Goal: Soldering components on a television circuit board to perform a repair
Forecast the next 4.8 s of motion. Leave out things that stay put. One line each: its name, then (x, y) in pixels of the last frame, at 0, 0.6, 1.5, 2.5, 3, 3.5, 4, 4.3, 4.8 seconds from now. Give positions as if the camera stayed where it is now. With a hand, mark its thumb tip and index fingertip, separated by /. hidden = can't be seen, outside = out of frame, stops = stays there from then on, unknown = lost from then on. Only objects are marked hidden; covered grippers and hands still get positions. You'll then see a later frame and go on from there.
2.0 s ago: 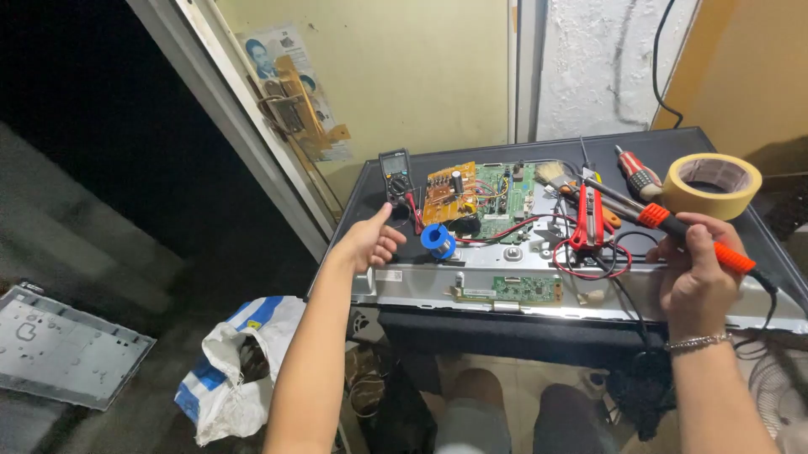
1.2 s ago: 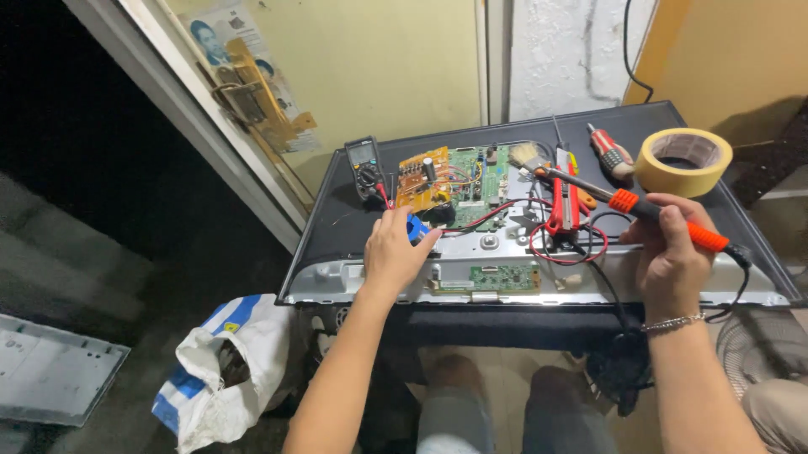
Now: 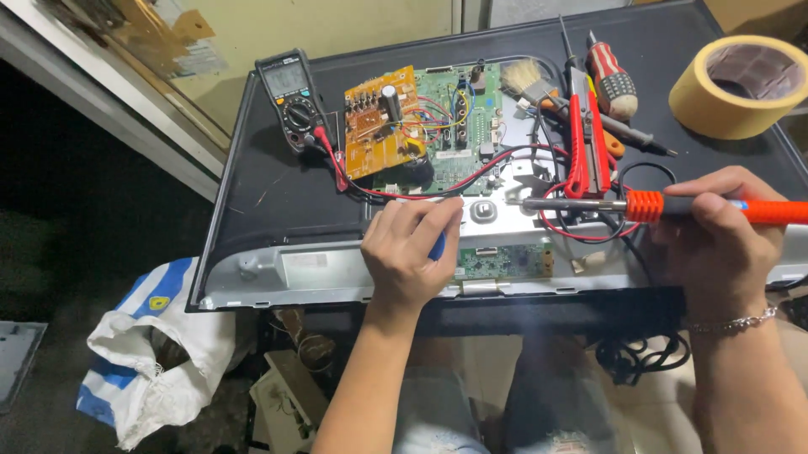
orange-handled soldering iron: (662, 206) (652, 209) (651, 209) (648, 207) (649, 206) (645, 201) (644, 200) (647, 202) (642, 207)
right hand: (695, 204)/(675, 198) (687, 202)/(666, 198) (688, 204)/(667, 198) (684, 202)/(665, 196) (682, 200)/(664, 197) (677, 195)/(657, 194) (683, 195)/(658, 192) (684, 200)/(658, 193) (676, 204)/(653, 199)

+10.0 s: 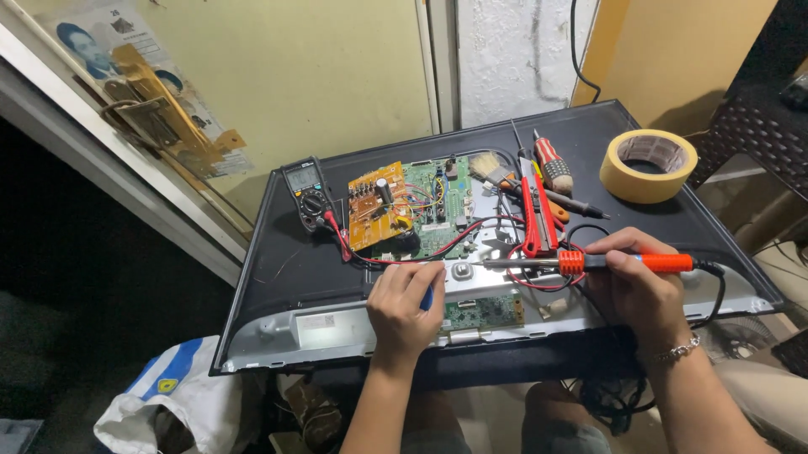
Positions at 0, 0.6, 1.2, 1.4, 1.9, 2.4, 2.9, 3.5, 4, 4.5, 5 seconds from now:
blue solder wire spool: (425, 299) (426, 299) (426, 299) (426, 299) (428, 297) (427, 297) (424, 297) (397, 273) (403, 273) (399, 271) (396, 269)
left hand: (440, 270)/(441, 266) (441, 270)/(444, 268) (441, 269)/(443, 268) (441, 269)/(443, 269) (443, 270)/(444, 267) (441, 269)/(441, 266) (439, 269)/(438, 265) (424, 255)/(383, 239) (460, 279)/(445, 271) (465, 277)/(453, 272) (462, 273)/(456, 275)
right hand: (608, 256)/(592, 254) (604, 256)/(590, 254) stops

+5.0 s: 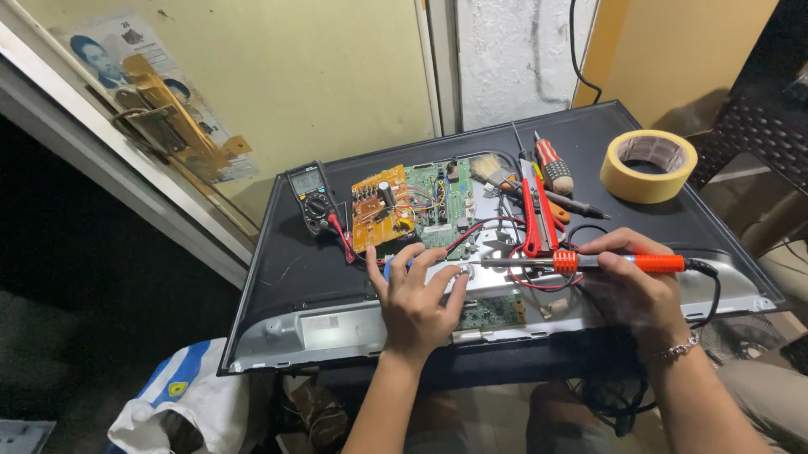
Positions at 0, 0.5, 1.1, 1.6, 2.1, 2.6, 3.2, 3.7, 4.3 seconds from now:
left hand: (464, 272)/(458, 275) (470, 276)/(458, 276) (464, 275)/(458, 278) (466, 276)/(458, 280) (469, 285)/(457, 289) stops

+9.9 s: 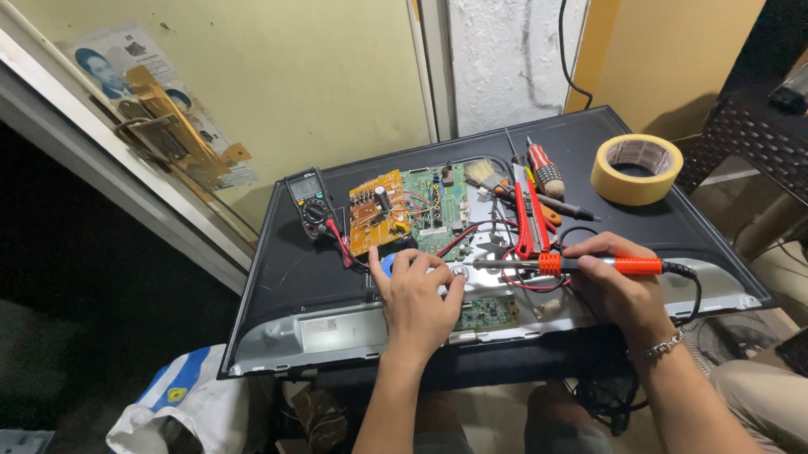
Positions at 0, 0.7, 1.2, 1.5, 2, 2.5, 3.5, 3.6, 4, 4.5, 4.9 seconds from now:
orange-handled soldering iron: (562, 264) (565, 261) (561, 263) (561, 262) (561, 264) (560, 259) outside (802, 290) (803, 257) (695, 135) (639, 155)
left hand: (463, 276)/(453, 289) (462, 276)/(453, 288) (462, 277)/(453, 289) (463, 277)/(453, 290) (464, 277)/(452, 291) (464, 277)/(453, 291) (451, 289)/(443, 287) (447, 286)/(441, 279) (413, 290)/(385, 255) (371, 305)/(348, 275) (293, 384)/(281, 357)
right hand: (579, 257)/(570, 259) (585, 256)/(572, 254) (580, 259)/(569, 257) (579, 258)/(568, 256) (566, 274)/(562, 258) (573, 254)/(562, 249) outside outside outside (757, 133)/(730, 142) (699, 170)/(668, 173)

